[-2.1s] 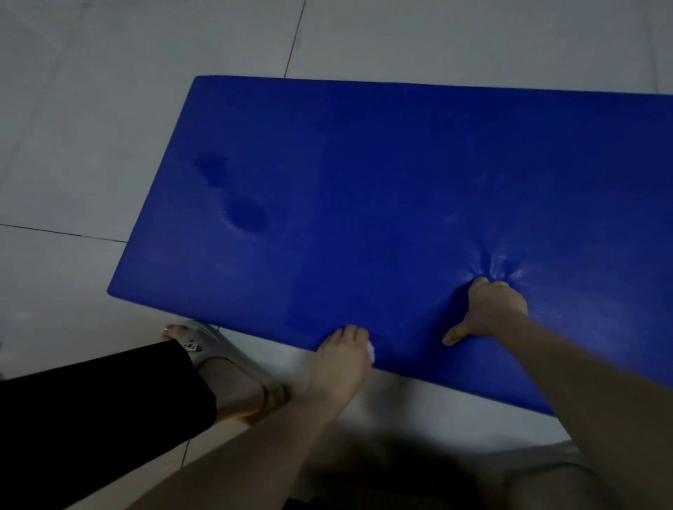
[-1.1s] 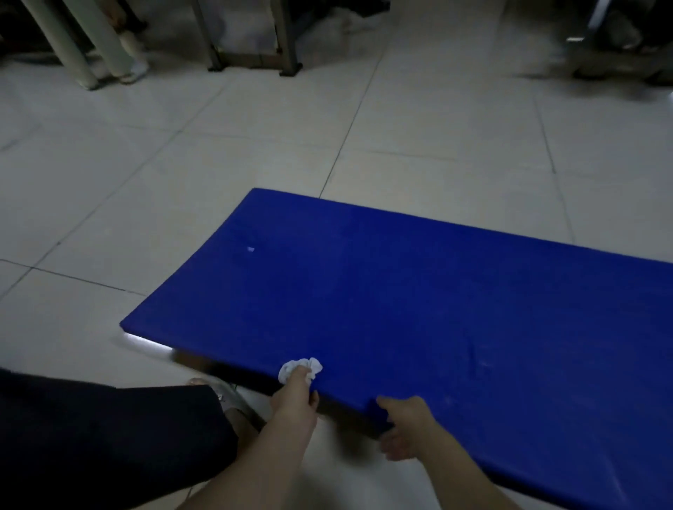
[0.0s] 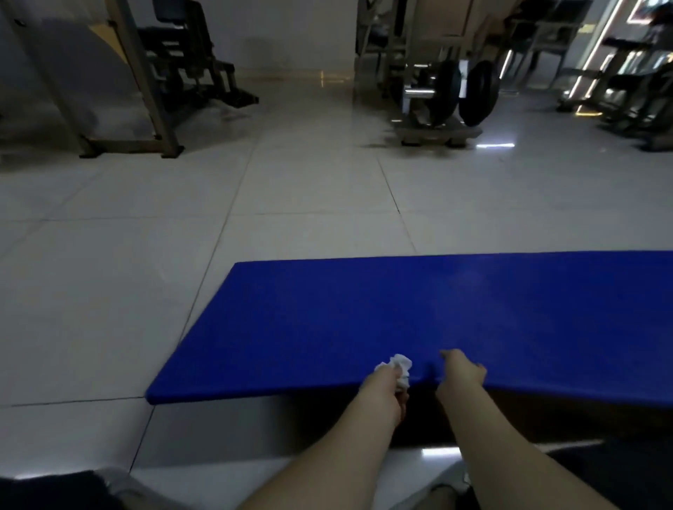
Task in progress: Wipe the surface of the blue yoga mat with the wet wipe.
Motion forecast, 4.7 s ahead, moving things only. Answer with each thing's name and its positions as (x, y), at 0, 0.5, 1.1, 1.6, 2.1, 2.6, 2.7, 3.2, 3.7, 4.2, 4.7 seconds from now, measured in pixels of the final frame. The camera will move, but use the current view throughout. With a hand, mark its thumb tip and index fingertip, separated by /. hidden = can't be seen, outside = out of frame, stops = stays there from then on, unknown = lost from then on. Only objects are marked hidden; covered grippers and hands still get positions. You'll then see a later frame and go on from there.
blue yoga mat: (463, 321) (471, 341) (366, 330) stops
crumpled white wet wipe: (397, 369) (393, 411) (361, 419) (378, 447) (387, 451) (391, 454) (386, 453) (317, 464) (393, 435) (309, 441) (374, 411)
left hand: (398, 367)/(397, 369) (401, 415)/(401, 417) (275, 403)/(264, 403) (243, 429)/(191, 434) (257, 445)/(233, 411) (271, 451)/(255, 406) stops
right hand: (441, 354)/(467, 362) (412, 401)/(414, 403) (364, 407)/(367, 431) (382, 435)/(388, 453) (392, 439)/(399, 454) (398, 444)/(398, 455) (393, 443)/(393, 458) (320, 459)/(326, 458) (396, 436)/(402, 437) (312, 436)/(320, 444) (377, 407)/(383, 415)

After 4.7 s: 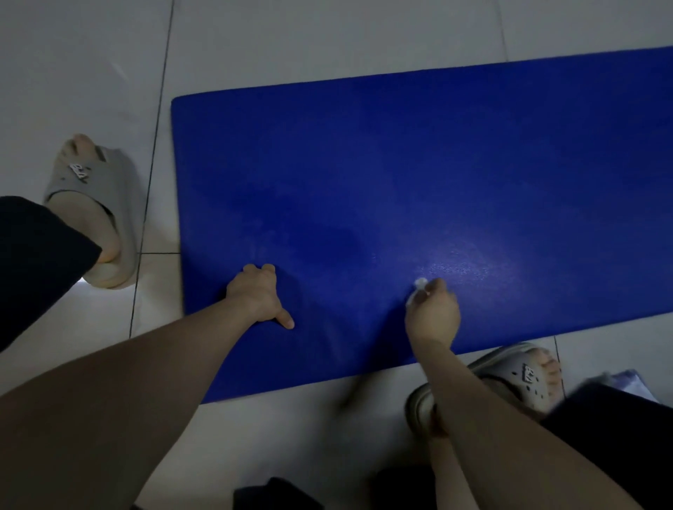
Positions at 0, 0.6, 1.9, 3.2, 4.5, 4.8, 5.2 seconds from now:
crumpled white wet wipe: (417, 289) (407, 335) (317, 303) (428, 246) (344, 225) (299, 242) (425, 213)
left hand: (296, 329)/(269, 280) (297, 331)/(270, 278) (295, 330)/(269, 281) (275, 301)/(256, 283) (278, 296)/(251, 256) stops
right hand: (424, 287)/(428, 293) (412, 332)/(420, 336) (324, 312)/(331, 305) (433, 252)/(435, 253) (349, 230)/(352, 232) (310, 252)/(312, 243) (433, 216)/(442, 216)

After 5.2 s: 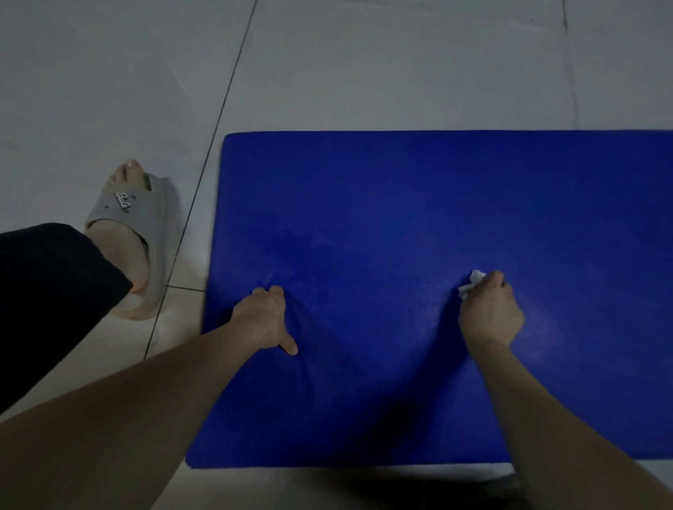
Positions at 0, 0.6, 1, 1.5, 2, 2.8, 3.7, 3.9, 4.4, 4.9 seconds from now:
crumpled white wet wipe: (471, 283) (334, 274) (464, 258) (324, 248) (462, 236) (453, 225) (409, 204) (457, 202) (311, 195) (460, 192)
left hand: (299, 355)/(277, 303) (298, 355)/(277, 303) (299, 354)/(277, 303) (296, 355)/(276, 304) (284, 296)/(262, 266) (264, 284)/(254, 195) (265, 283)/(255, 194) (266, 284)/(255, 194) (265, 282)/(255, 194) (276, 233)/(263, 152)
right hand: (479, 288)/(490, 290) (350, 291)/(350, 278) (472, 260)/(479, 263) (334, 258)/(335, 252) (467, 234)/(476, 240) (454, 228)/(466, 232) (412, 208)/(418, 212) (467, 202)/(473, 211) (317, 205)/(321, 202) (470, 197)/(475, 202)

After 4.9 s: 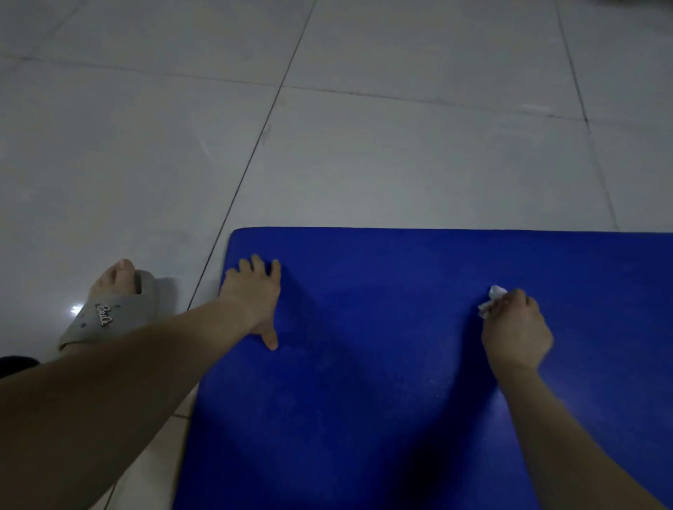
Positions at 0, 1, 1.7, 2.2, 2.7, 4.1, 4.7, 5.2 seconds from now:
blue yoga mat: (473, 368) (473, 368) (473, 368) (473, 368) (473, 368) (428, 356) (510, 394) outside
crumpled white wet wipe: (492, 300) (486, 274) (333, 267) (455, 245) (331, 253) (395, 242) (148, 134) (431, 143)
left hand: (280, 349)/(273, 254) (283, 352)/(277, 256) (284, 351)/(277, 257) (286, 351)/(279, 256) (285, 349)/(279, 255) (240, 249)/(237, 262) (129, 192)/(197, 217) (102, 187)/(195, 198)
right hand: (504, 308)/(511, 314) (492, 283)/(503, 283) (341, 270)/(346, 260) (456, 252)/(469, 248) (340, 255)/(344, 243) (401, 248)/(405, 249) (172, 154)/(183, 176) (434, 152)/(434, 180)

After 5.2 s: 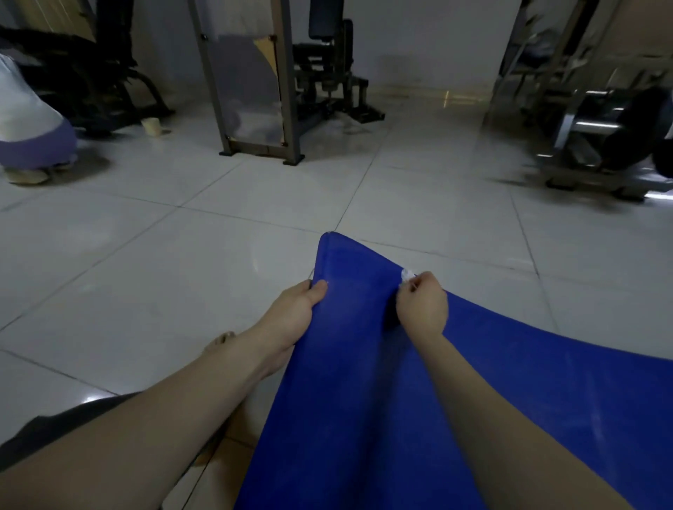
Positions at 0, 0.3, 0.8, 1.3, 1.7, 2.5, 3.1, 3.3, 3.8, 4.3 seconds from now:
blue yoga mat: (489, 405) (498, 411) (504, 417) (491, 420) (490, 421) (497, 426) (489, 429) stops
crumpled white wet wipe: (408, 278) (322, 217) (434, 315) (334, 253) (383, 292) (346, 283) (370, 307) (329, 295) (407, 357) (316, 319)
left hand: (321, 280)/(335, 286) (326, 279)/(339, 286) (329, 274)/(341, 284) (329, 288)/(352, 290) (324, 287)/(344, 294) (332, 282)/(344, 287) (331, 275)/(343, 290) (336, 274)/(343, 292) (341, 284)/(343, 291) (337, 286)/(335, 298)
right hand: (409, 281)/(410, 292) (333, 222)/(331, 229) (437, 313)/(438, 328) (343, 261)/(342, 267) (389, 300)/(391, 311) (346, 285)/(354, 304) (372, 310)/(370, 324) (326, 301)/(331, 316) (408, 359)/(413, 375) (318, 315)/(322, 322)

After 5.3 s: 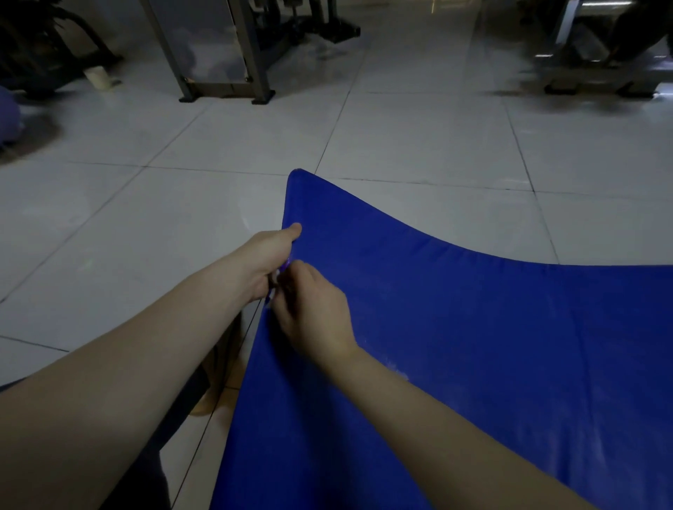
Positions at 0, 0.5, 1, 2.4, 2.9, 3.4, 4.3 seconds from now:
blue yoga mat: (478, 366) (471, 376) (470, 374) (469, 376) (495, 380) (510, 413) (514, 384)
crumpled white wet wipe: (276, 280) (414, 357) (265, 312) hidden (418, 336) (423, 303) (356, 242)
left hand: (300, 225)/(305, 246) (296, 240)/(304, 259) (301, 259)/(306, 275) (310, 254)/(306, 263) (319, 250)/(326, 256) (335, 208)/(339, 230) (332, 189)/(344, 215)
right hand: (277, 284)/(285, 286) (417, 355)/(423, 366) (268, 314)/(278, 323) (402, 387)/(408, 383) (420, 326)/(430, 342) (422, 304)/(431, 321) (355, 233)/(357, 256)

